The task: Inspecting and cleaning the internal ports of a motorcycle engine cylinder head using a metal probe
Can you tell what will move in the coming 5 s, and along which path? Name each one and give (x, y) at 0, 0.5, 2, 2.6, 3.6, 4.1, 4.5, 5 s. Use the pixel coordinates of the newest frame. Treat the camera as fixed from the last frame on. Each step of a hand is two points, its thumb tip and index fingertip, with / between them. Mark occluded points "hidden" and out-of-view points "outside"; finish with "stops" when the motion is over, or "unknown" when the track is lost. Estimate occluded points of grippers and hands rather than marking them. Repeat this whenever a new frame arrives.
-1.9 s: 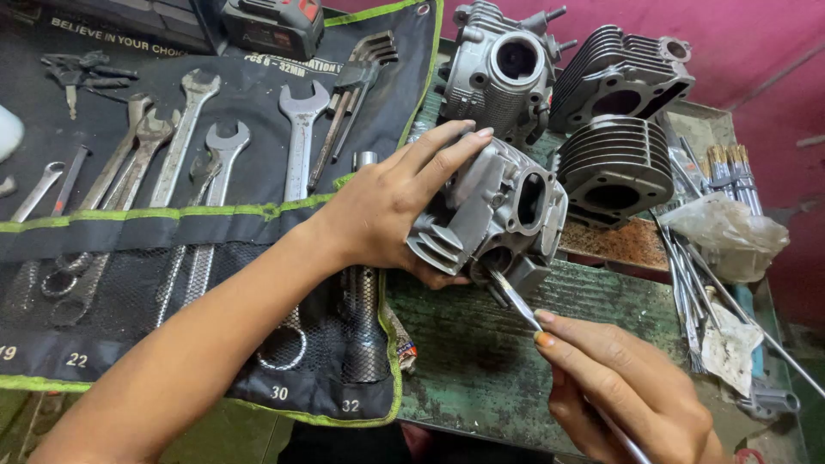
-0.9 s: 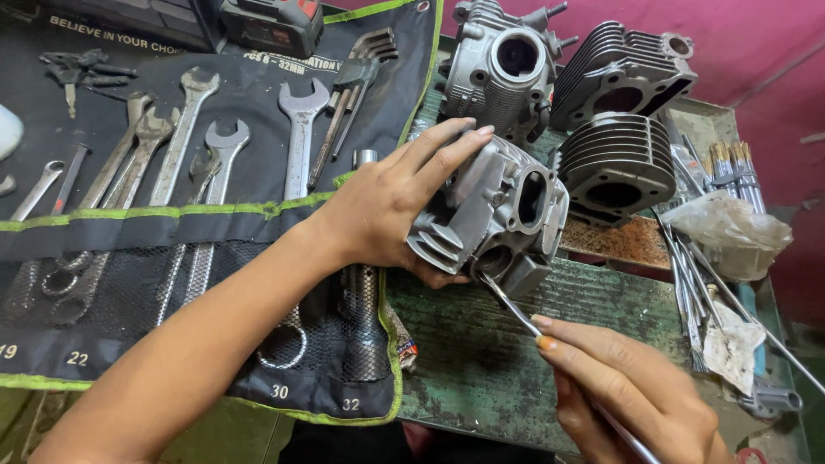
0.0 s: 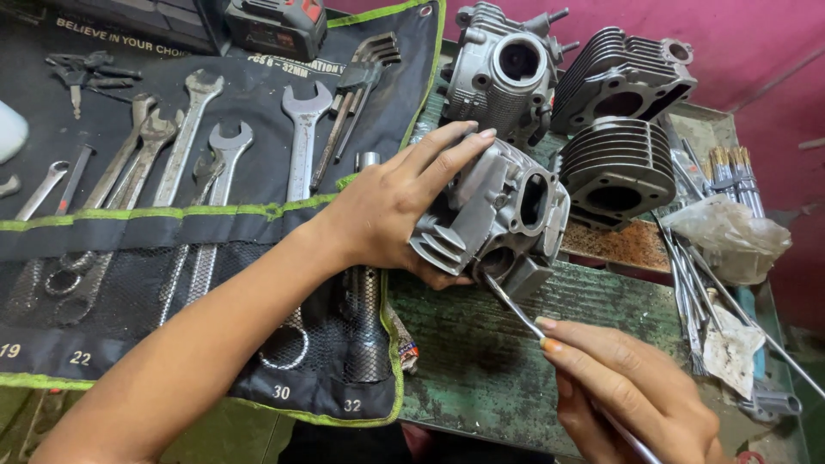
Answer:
thin silver-handled brush: (574, 372) (576, 368) (596, 369) (580, 360) (571, 371) (579, 364) (581, 377) (617, 353)
right hand: (557, 379)/(544, 347) (560, 376)/(546, 338) (569, 364)/(567, 338) (563, 362)/(553, 327) (558, 373)/(561, 348) (550, 362)/(557, 329) (560, 389)/(570, 351) (600, 329)/(592, 340)

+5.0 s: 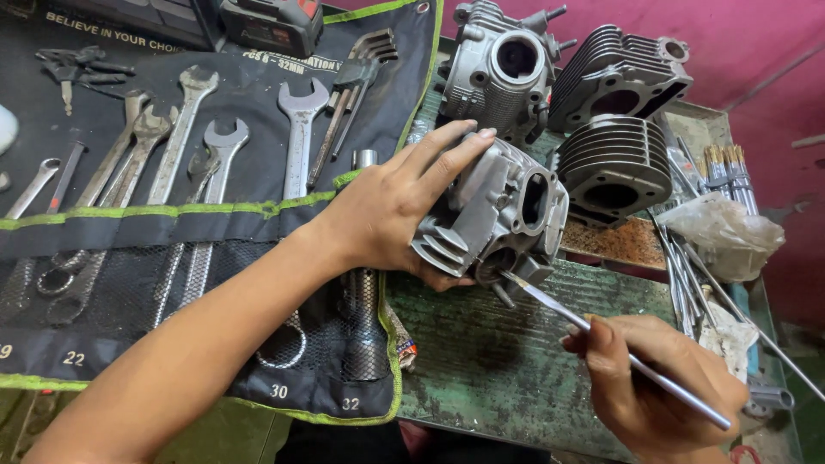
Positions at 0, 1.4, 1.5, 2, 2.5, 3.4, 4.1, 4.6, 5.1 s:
thin silver-handled brush: (616, 349) (610, 365) (610, 353) (602, 348) (595, 344) (578, 352) (605, 357) (600, 355) (581, 351)
right hand: (600, 325)/(591, 337) (588, 358)/(578, 328) (590, 349)/(586, 316) (582, 355)/(577, 312) (570, 342)/(569, 308) (562, 357)/(550, 327) (596, 344)/(573, 322) (587, 351)/(573, 323) (558, 353)/(556, 321)

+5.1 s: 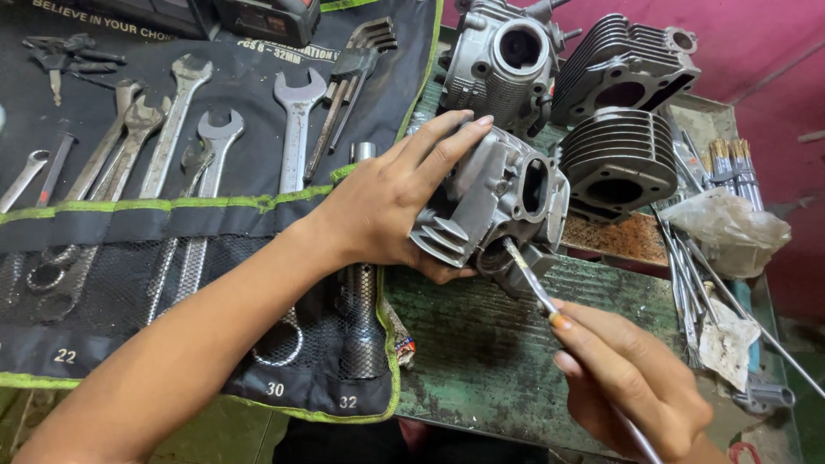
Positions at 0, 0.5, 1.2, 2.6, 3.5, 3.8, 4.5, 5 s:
thin silver-handled brush: (584, 353) (602, 357) (582, 357) (601, 351) (619, 333) (598, 355) (565, 363) (573, 360)
right hand: (561, 354)/(558, 322) (585, 348)/(574, 319) (563, 366)/(552, 331) (583, 341)/(572, 316) (600, 322)/(600, 299) (565, 336)/(569, 313) (539, 367)/(539, 332) (549, 358)/(542, 327)

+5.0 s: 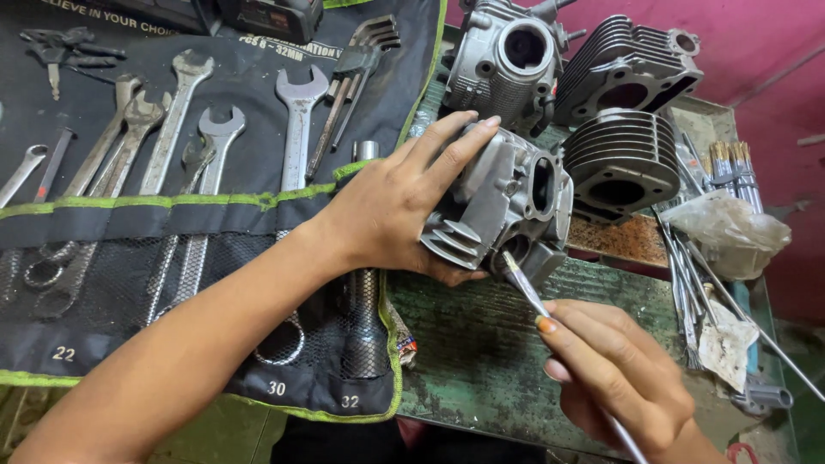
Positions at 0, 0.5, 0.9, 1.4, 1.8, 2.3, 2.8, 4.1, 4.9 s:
thin silver-handled brush: (576, 361) (577, 362) (574, 360) (582, 359) (591, 351) (608, 351) (629, 336) (611, 353) (592, 362)
right hand: (552, 359)/(545, 328) (557, 369)/(548, 328) (556, 359)/(544, 325) (560, 361)/(553, 322) (571, 361)/(566, 321) (592, 347)/(580, 313) (617, 336)/(600, 304) (574, 336)/(589, 317) (560, 367)/(561, 329)

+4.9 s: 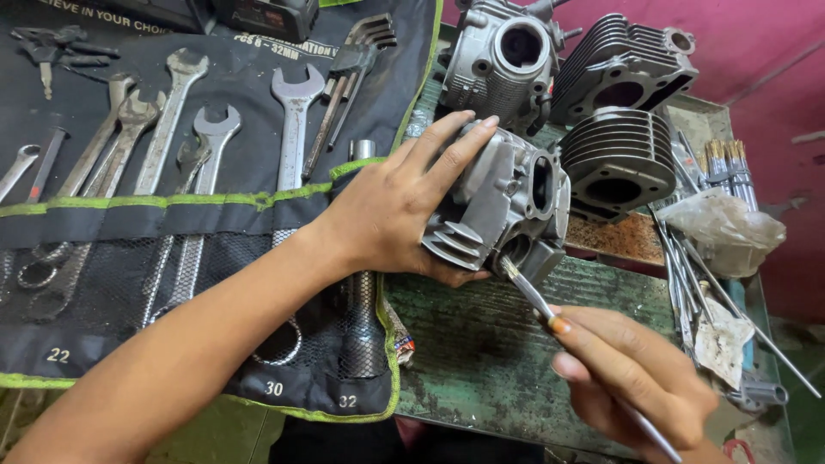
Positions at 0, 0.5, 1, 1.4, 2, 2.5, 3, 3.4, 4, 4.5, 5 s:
thin silver-handled brush: (590, 360) (603, 361) (613, 362) (623, 344) (620, 342) (609, 347) (598, 352) (600, 351) (606, 345) (600, 349) (617, 345)
right hand: (559, 365)/(560, 327) (577, 361)/(574, 326) (597, 357)/(584, 328) (599, 328)/(596, 304) (602, 330)/(593, 305) (576, 359)/(573, 311) (573, 358)/(567, 320) (572, 359)/(569, 317) (584, 339)/(577, 308) (577, 339)/(569, 315) (596, 333)/(582, 309)

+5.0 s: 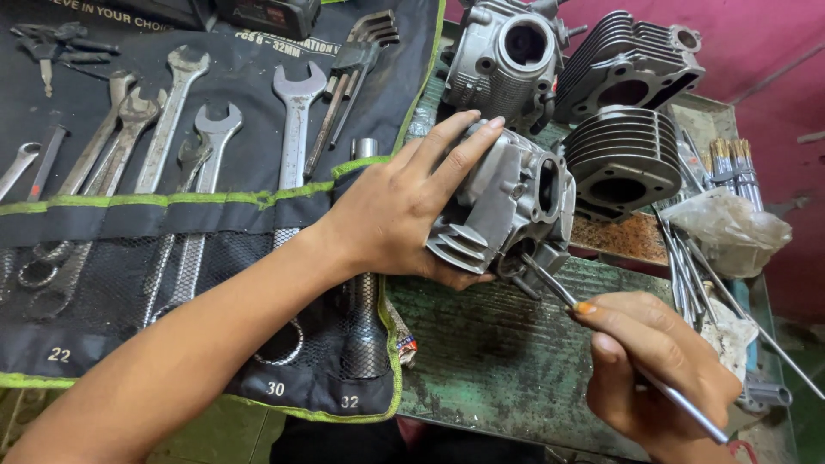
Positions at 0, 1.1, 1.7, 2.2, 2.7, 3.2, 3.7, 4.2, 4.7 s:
thin silver-handled brush: (623, 347) (628, 348) (619, 359) (624, 348) (601, 357) (604, 365) stops
right hand: (602, 335)/(587, 311) (608, 338)/(598, 314) (594, 347)/(584, 322) (602, 337)/(597, 314) (576, 362)/(566, 323) (583, 365)/(572, 332) (585, 360)/(572, 328) (581, 363)/(570, 328) (589, 361)/(573, 326)

